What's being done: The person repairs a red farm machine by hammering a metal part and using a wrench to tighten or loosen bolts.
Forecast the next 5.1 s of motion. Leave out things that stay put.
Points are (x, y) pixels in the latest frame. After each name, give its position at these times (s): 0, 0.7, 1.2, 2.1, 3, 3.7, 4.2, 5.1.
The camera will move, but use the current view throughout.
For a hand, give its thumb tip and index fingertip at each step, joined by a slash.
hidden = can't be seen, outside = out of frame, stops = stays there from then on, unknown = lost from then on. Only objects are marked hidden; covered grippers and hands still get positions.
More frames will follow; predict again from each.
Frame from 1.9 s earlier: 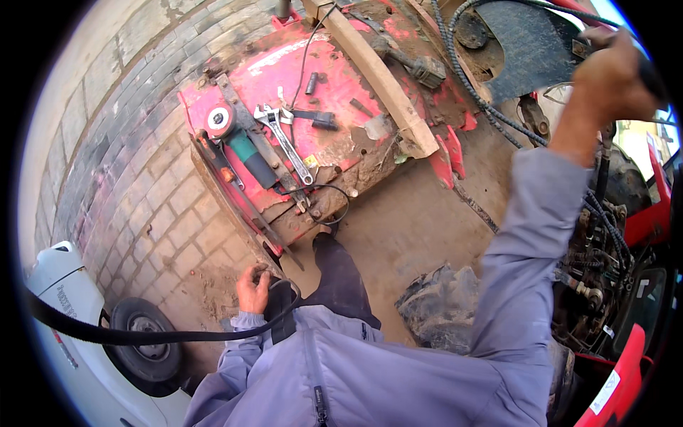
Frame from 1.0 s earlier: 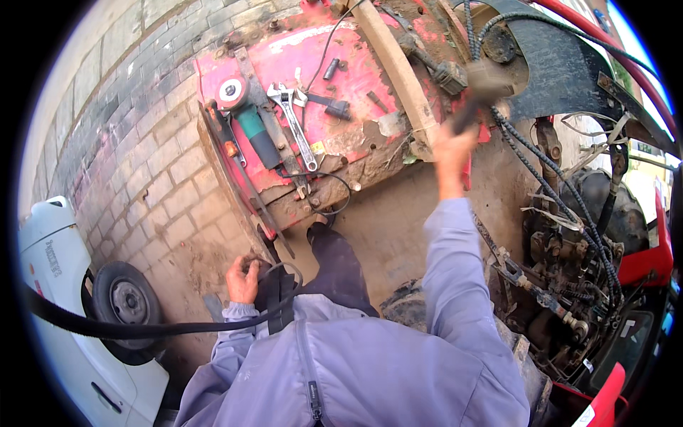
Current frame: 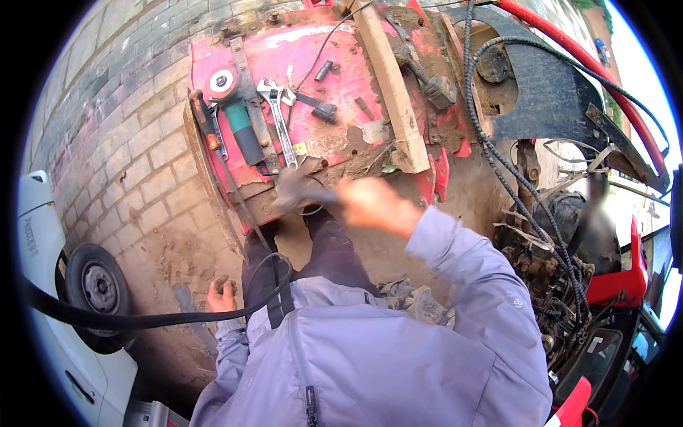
short sledge hammer with black handle: (309, 194) (352, 202) (369, 239) (427, 225) (458, 126) (440, 135) (437, 136) (459, 144)
left hand: (227, 282)/(227, 277) (252, 278)/(250, 274) (222, 266)/(221, 262) (216, 282)/(218, 281) (288, 289)/(286, 289) (300, 298)/(295, 296) (296, 309)/(292, 308) (301, 308)/(297, 306)
right hand: (355, 206)/(353, 194) (360, 236)/(366, 238) (366, 261)/(370, 266) (416, 256)/(414, 253) (452, 144)/(452, 145) (439, 155)/(439, 156) (433, 159)/(433, 160) (455, 152)/(455, 154)

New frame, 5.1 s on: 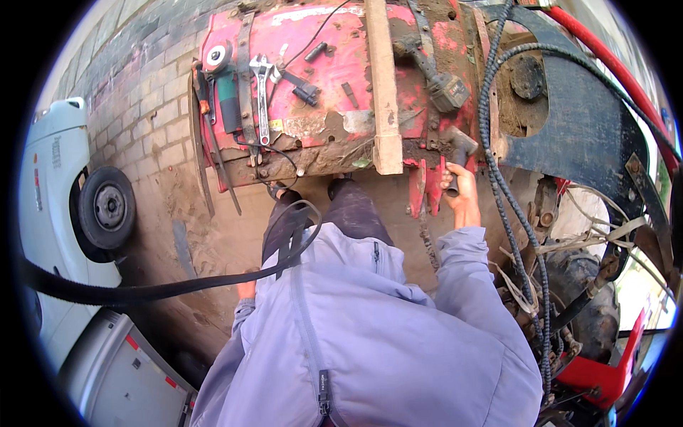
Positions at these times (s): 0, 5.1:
short sledge hammer with black handle: (457, 157) (220, 91)
right hand: (449, 164)/(449, 167) (262, 106)/(262, 88)

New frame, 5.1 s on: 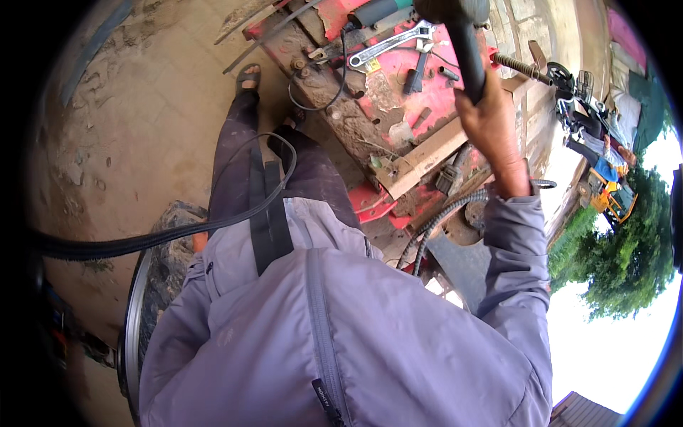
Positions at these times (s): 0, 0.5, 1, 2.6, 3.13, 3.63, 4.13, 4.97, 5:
short sledge hammer with black handle: (462, 32) (423, 69) (453, 118) (595, 303) (462, 214) (400, 220) (424, 203) (421, 191) (421, 193)
right hand: (459, 91)/(477, 88) (452, 123)/(460, 113) (475, 147)/(474, 141) (594, 304)/(595, 302) (430, 217)/(430, 218) (391, 215)/(389, 215) (415, 197)/(412, 198) (409, 195)/(406, 197) (407, 198)/(405, 200)

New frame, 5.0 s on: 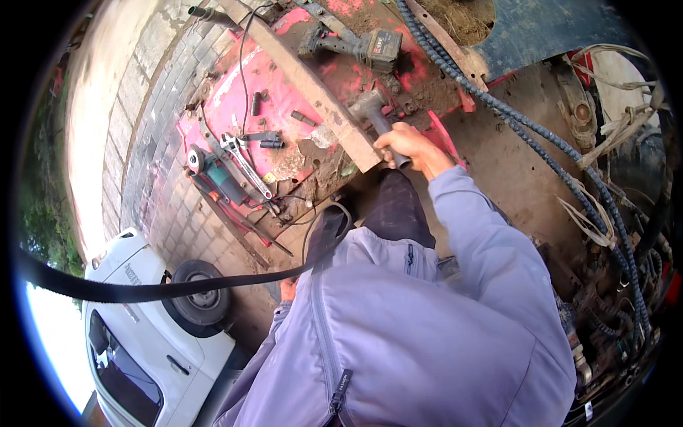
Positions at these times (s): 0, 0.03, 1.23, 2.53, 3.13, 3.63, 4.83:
short sledge hammer with black handle: (378, 120) (380, 120) (285, 88) (452, 113) (380, 113) (419, 194) (302, 290)
left hand: (299, 278)/(298, 276) (299, 276)/(298, 275) (331, 281)/(332, 277) (319, 295)/(319, 292) (324, 294)/(325, 292) (300, 295)/(303, 293) (221, 289)/(224, 288)
right hand: (379, 141)/(383, 143) (382, 143)/(386, 145) (316, 122)/(324, 107) (425, 118)/(430, 122) (398, 145)/(403, 145) (412, 211)/(415, 210) (300, 292)/(301, 296)

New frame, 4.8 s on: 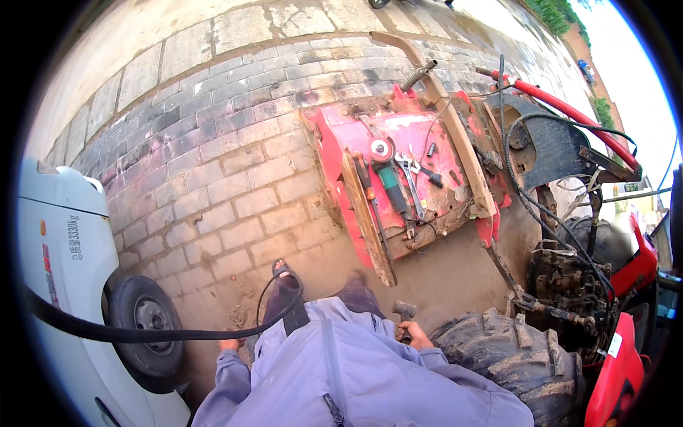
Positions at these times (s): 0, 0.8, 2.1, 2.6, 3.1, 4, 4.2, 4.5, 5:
short sledge hammer with black handle: (404, 318) hidden hidden (380, 15) outside (354, 54) (386, 54) (373, 52) (392, 109)
long curved rusty metal bar: (449, 117) (449, 117) (449, 117) (449, 117) (449, 117) (449, 117) (449, 117) (449, 117) (427, 101)
left hand: (235, 329)/(236, 330) (182, 231)/(184, 233) (214, 79)/(212, 84) (218, 76)/(214, 83) (221, 57)/(218, 63) (246, 13)/(243, 17) (261, 8)/(257, 10) (297, 6)/(294, 9) (385, 29)/(383, 31)
right hand: (398, 323)/(400, 326) (314, 226)/(311, 234) unknown

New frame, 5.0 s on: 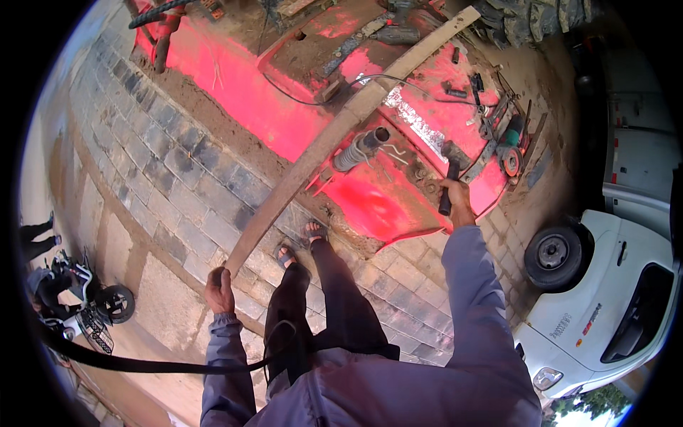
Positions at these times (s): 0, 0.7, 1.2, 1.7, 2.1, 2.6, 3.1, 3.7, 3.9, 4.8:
short sledge hammer with black handle: (452, 169) (461, 156) stops
long curved rusty metal bar: (350, 115) (362, 115) (376, 114) (373, 111) (372, 112) (372, 112) (370, 114) (363, 107) (361, 104) (367, 95)
left hand: (226, 272)/(224, 270) (282, 200)/(276, 201) (296, 189)/(282, 196) (295, 192)/(281, 197) (294, 192)/(280, 199) (292, 195)/(278, 199) (290, 201)/(278, 202) (284, 194)/(273, 197) (287, 188)/(275, 193) (254, 271)/(243, 267)
right hand: (442, 182)/(442, 184) (323, 206)/(325, 208) (311, 161)/(317, 163) (307, 165)/(310, 171) (310, 165)/(312, 170) (303, 167)/(306, 169) (298, 176)/(299, 180) (305, 219)/(301, 232) (344, 283)/(341, 289) (380, 361)/(378, 359)

